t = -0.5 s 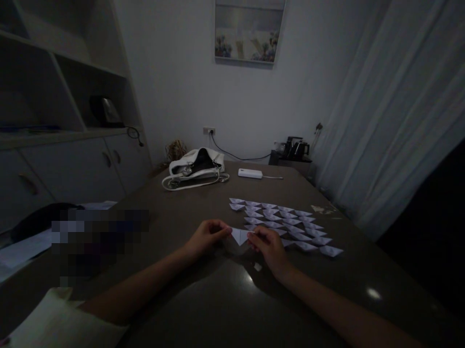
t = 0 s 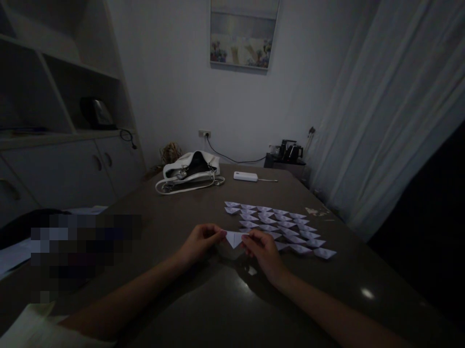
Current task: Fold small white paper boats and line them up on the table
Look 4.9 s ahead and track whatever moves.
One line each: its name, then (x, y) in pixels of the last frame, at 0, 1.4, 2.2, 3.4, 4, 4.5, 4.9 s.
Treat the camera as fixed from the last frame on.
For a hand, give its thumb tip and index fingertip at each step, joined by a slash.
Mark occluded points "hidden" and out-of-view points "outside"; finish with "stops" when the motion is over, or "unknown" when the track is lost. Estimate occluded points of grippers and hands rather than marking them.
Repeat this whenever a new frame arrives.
left hand: (228, 233)/(224, 240) (229, 235)/(224, 242) (229, 233)/(224, 240) (229, 238)/(229, 230) (228, 238)/(229, 236) stops
right hand: (242, 235)/(244, 245) (244, 236)/(247, 248) (244, 236)/(247, 246) (247, 232)/(248, 241) (247, 234)/(249, 244) (249, 233)/(243, 231) (245, 235)/(242, 231)

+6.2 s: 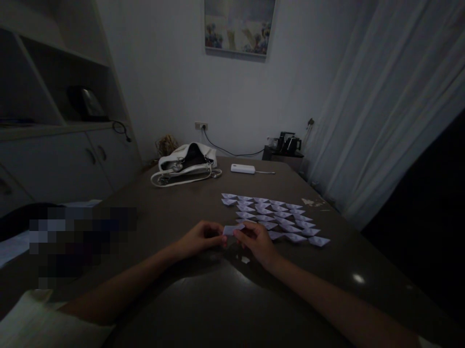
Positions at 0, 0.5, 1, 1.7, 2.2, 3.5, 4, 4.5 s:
right hand: (233, 231)/(236, 237) (235, 231)/(234, 232) (235, 230)/(238, 232) (234, 230)/(235, 238) (235, 230)/(236, 239) (228, 240)/(230, 243) stops

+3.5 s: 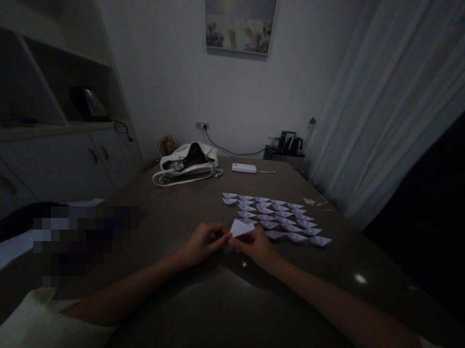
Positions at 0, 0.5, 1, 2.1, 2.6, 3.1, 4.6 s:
small folded white paper: (240, 228) (239, 226) (237, 228) (232, 229) (235, 228) (229, 241) (229, 259)
left hand: (230, 234)/(228, 241) (231, 237)/(230, 244) (230, 243)/(228, 246) (228, 242)/(228, 248) (231, 244)/(229, 249) (230, 234)/(231, 233) (231, 242)/(229, 244)
right hand: (230, 240)/(232, 242) (232, 237)/(233, 240) (232, 240)/(233, 243) (227, 244)/(228, 247) (231, 243)/(233, 245) (230, 257)/(232, 258) (230, 244)/(233, 248)

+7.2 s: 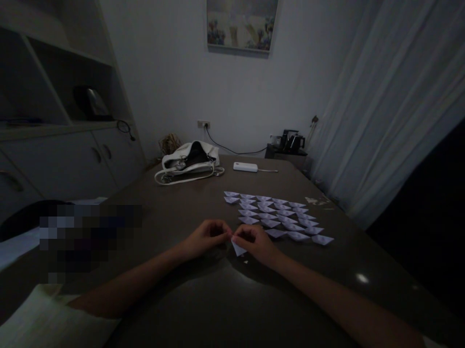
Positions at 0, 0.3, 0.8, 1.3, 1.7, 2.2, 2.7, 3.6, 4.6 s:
small folded white paper: (238, 247) (237, 233) (232, 228) (236, 229) (234, 232) (233, 232) (235, 231) (239, 233) (231, 235)
left hand: (234, 236)/(231, 238) (231, 226)/(228, 230) (227, 222)/(223, 223) (231, 228)/(224, 231) (230, 231)/(226, 234) (234, 242)/(234, 235) (236, 239)/(234, 233) (238, 242)/(239, 231) (231, 228)/(237, 228)
right hand: (232, 238)/(236, 244) (233, 234)/(233, 234) (240, 223)/(238, 232) (242, 221)/(242, 232) (238, 224)/(239, 228) (236, 231)/(236, 228) (235, 234)/(234, 227) (239, 236)/(237, 228) (235, 231)/(237, 227)

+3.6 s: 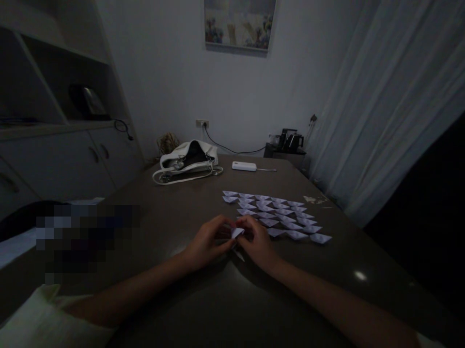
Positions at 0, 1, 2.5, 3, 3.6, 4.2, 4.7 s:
small folded white paper: (237, 233) (230, 234) (232, 231) (229, 230) (231, 225) stops
left hand: (236, 242)/(238, 231) (230, 227)/(236, 228) (232, 230)/(230, 227) (231, 229)/(228, 224) (226, 217)/(223, 219) (230, 226)/(228, 237) (229, 228)/(227, 239)
right hand: (237, 236)/(236, 228) (233, 230)/(235, 227) (237, 232)/(231, 229) (231, 233)/(232, 239) stops

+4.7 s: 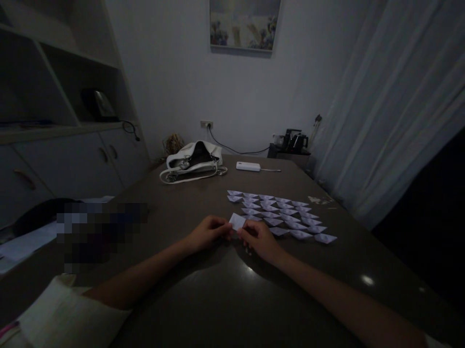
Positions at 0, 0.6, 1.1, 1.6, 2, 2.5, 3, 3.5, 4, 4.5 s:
small folded white paper: (237, 222) (236, 224) (236, 223) (237, 223) (235, 225) (235, 225) (234, 227) (233, 229) stops
left hand: (235, 226)/(232, 236) (235, 227)/(233, 237) (234, 227)/(233, 236) (230, 228)/(229, 239) (228, 230)/(225, 243) stops
right hand: (237, 230)/(240, 237) (237, 231)/(240, 238) (238, 231)/(239, 237) (238, 230)/(242, 237) (237, 233)/(241, 239) (237, 233)/(240, 240) (236, 236)/(239, 242) (235, 237)/(238, 243) stops

